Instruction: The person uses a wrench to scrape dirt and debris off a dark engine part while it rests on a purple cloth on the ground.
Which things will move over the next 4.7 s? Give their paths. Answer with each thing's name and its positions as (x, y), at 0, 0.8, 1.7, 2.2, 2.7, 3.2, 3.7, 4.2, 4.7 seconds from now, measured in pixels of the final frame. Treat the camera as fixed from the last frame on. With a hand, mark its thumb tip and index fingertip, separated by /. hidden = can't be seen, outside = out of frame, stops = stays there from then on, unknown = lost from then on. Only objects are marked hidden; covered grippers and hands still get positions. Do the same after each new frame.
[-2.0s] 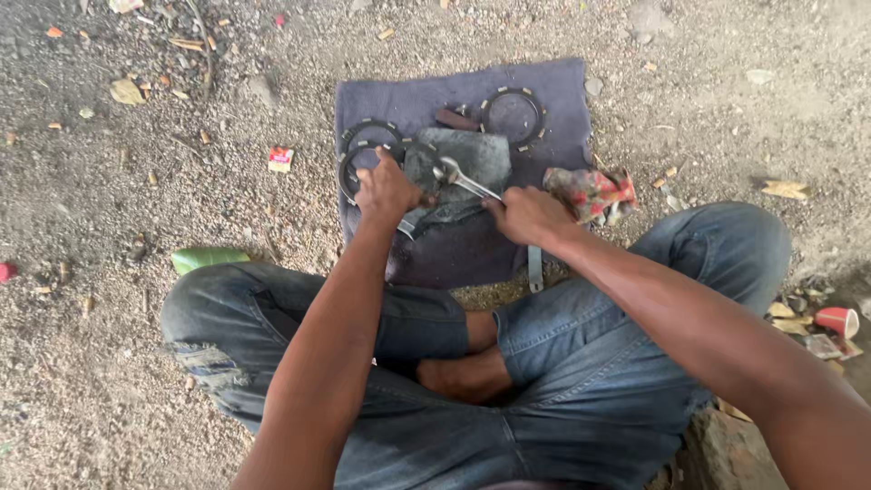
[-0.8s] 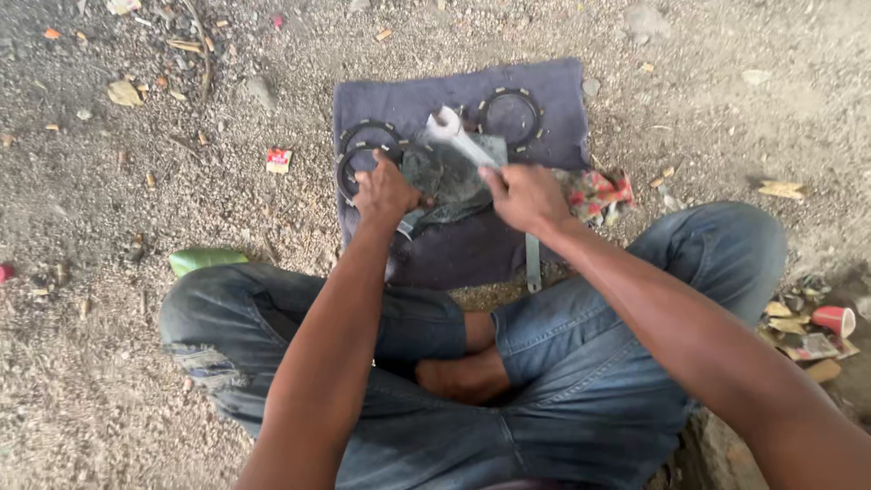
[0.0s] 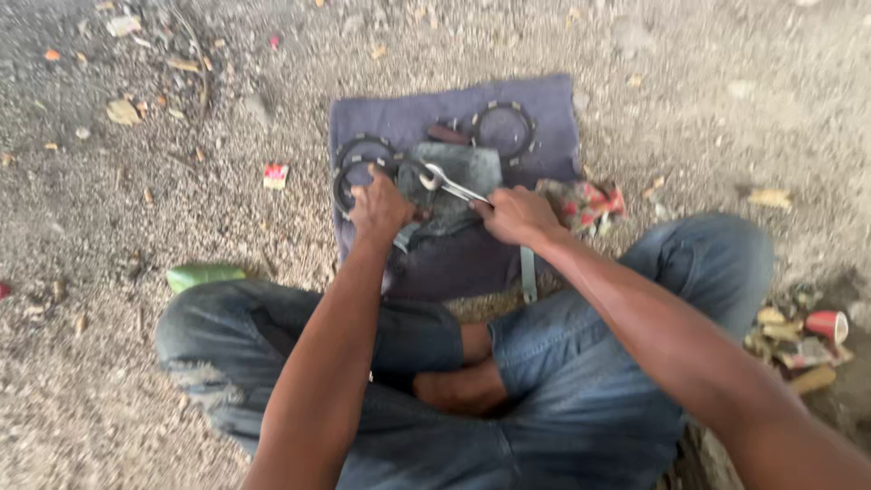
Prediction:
silver open-end wrench: (461, 192) (465, 185) (483, 147) (469, 183) (473, 142) (468, 186) (469, 157) (466, 175) (468, 165)
black toothed clutch plate ring: (403, 189) (408, 176) stops
right hand: (474, 200)/(490, 208) (478, 203)/(490, 206) (488, 178)/(500, 187) (484, 199)/(496, 210) (485, 168)/(500, 183) (477, 199)/(491, 213) (484, 183)/(496, 198) (478, 196)/(486, 203) (479, 185)/(490, 199)

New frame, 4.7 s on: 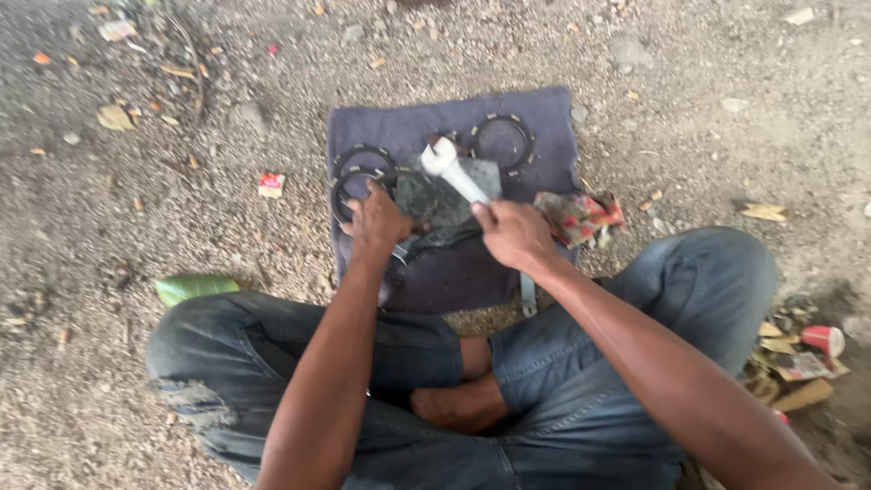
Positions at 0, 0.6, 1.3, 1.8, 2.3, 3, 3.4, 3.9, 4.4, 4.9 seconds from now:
silver open-end wrench: (465, 185) (462, 201) (470, 191) (470, 210) (467, 184) (468, 213) (470, 211) (468, 193) (463, 208) (471, 183)
right hand: (476, 206)/(488, 219) (474, 218)/(488, 232) (477, 211)/(494, 227) (472, 221)/(491, 236) (472, 206)/(491, 222) (476, 228)/(494, 237) (479, 225)/(493, 232) (476, 213)/(490, 224) (474, 221)/(490, 234) (484, 202)/(497, 220)

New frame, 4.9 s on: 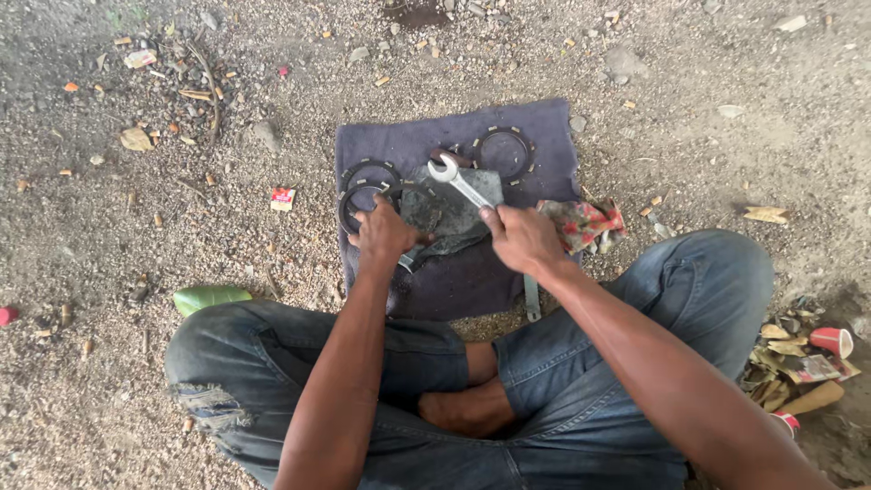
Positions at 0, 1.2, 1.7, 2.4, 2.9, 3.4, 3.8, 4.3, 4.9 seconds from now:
silver open-end wrench: (471, 193) (471, 219) (473, 196) (480, 216) (477, 209) (474, 212) (471, 222) (467, 187) (462, 209)
left hand: (437, 240)/(371, 197) (437, 236)/(371, 194) (438, 237)/(373, 193) (429, 238)/(374, 176) (424, 228)/(375, 173) (425, 228)/(365, 182) stops
right hand: (483, 212)/(497, 229) (480, 232)/(488, 239) (485, 216)/(497, 225) (498, 232)/(508, 232) (497, 231)/(503, 226) (494, 230)/(501, 231) (487, 237)/(497, 235) (484, 208)/(494, 215) (482, 233)/(492, 237)

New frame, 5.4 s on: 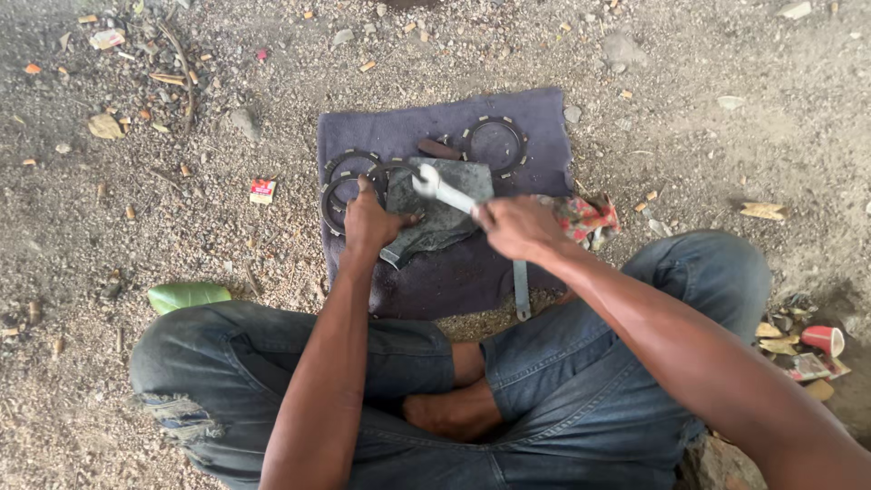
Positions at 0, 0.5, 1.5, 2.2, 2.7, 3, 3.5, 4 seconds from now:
silver open-end wrench: (460, 200) (469, 174) (460, 205) (456, 213) (465, 183) (465, 190) (462, 220) (460, 191)
right hand: (482, 215)/(491, 230) (480, 194)/(489, 204) (476, 220)/(488, 231) (466, 225)/(484, 238) (475, 203)/(488, 219) (474, 208)/(487, 223) (466, 230)/(482, 239) (471, 210)/(490, 224)

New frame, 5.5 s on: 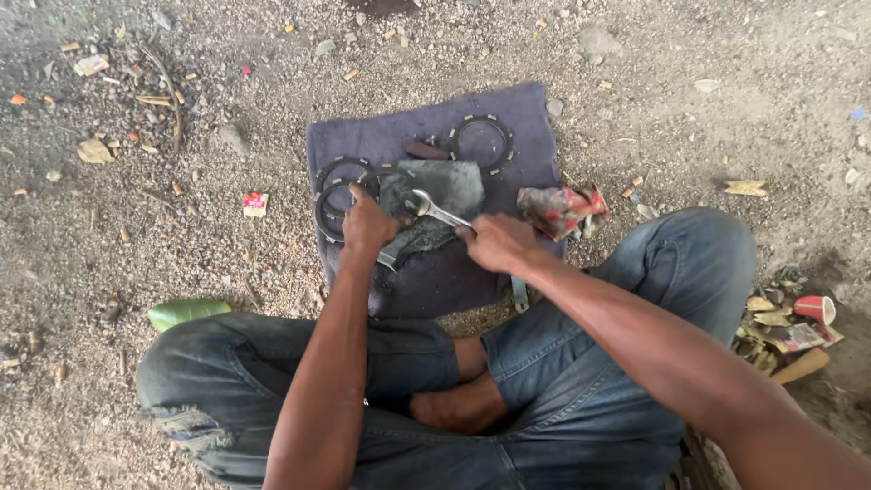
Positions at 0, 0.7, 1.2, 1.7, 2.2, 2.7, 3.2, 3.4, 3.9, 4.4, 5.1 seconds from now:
silver open-end wrench: (452, 219) (456, 214) (458, 177) (472, 172) (459, 189) (470, 170) (459, 204) (473, 170) (462, 202) (459, 194) (456, 217)
right hand: (455, 227)/(476, 238) (463, 226)/(478, 238) (470, 200)/(482, 211) (478, 202)/(493, 216) (473, 213)/(482, 228) (474, 195)/(488, 209) (471, 218)/(489, 225) (478, 192)/(492, 203) (474, 215)/(495, 228) (469, 214)/(485, 224) (461, 225)/(488, 239)

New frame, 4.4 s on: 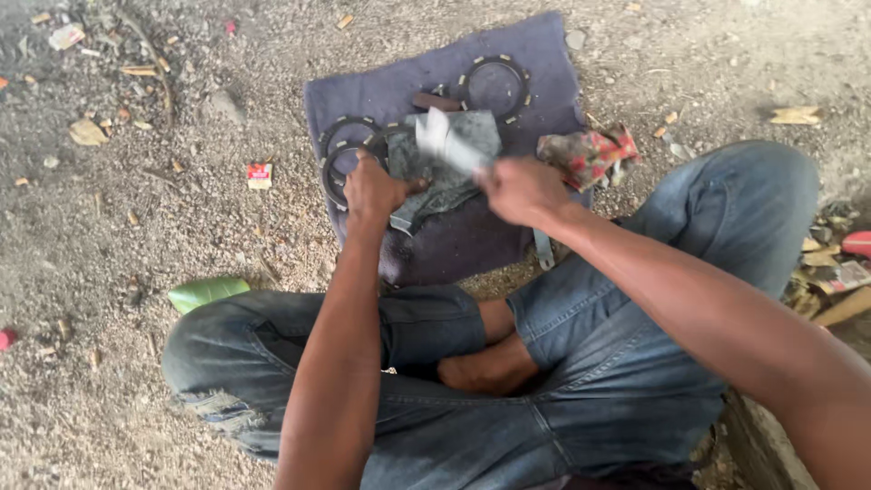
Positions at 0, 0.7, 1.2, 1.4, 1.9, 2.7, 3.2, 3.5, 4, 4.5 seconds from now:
silver open-end wrench: (464, 155) (463, 181) (467, 147) (460, 159) (463, 178) (459, 186) (463, 145) (455, 163) (459, 173) (458, 178)
left hand: (424, 187)/(350, 153) (424, 192)/(351, 157) (423, 191)/(351, 154) (423, 192)/(349, 154) (424, 194)/(350, 157) (409, 194)/(348, 156) (393, 197)/(350, 161) stops
right hand: (477, 177)/(494, 186) (468, 190)/(499, 202) (473, 164)/(498, 181) (472, 175)/(489, 189) (471, 188)/(493, 199) (471, 200)/(493, 201) (481, 168)/(493, 174) (475, 183)/(487, 191) (474, 193)/(490, 201) (474, 194)/(491, 205)

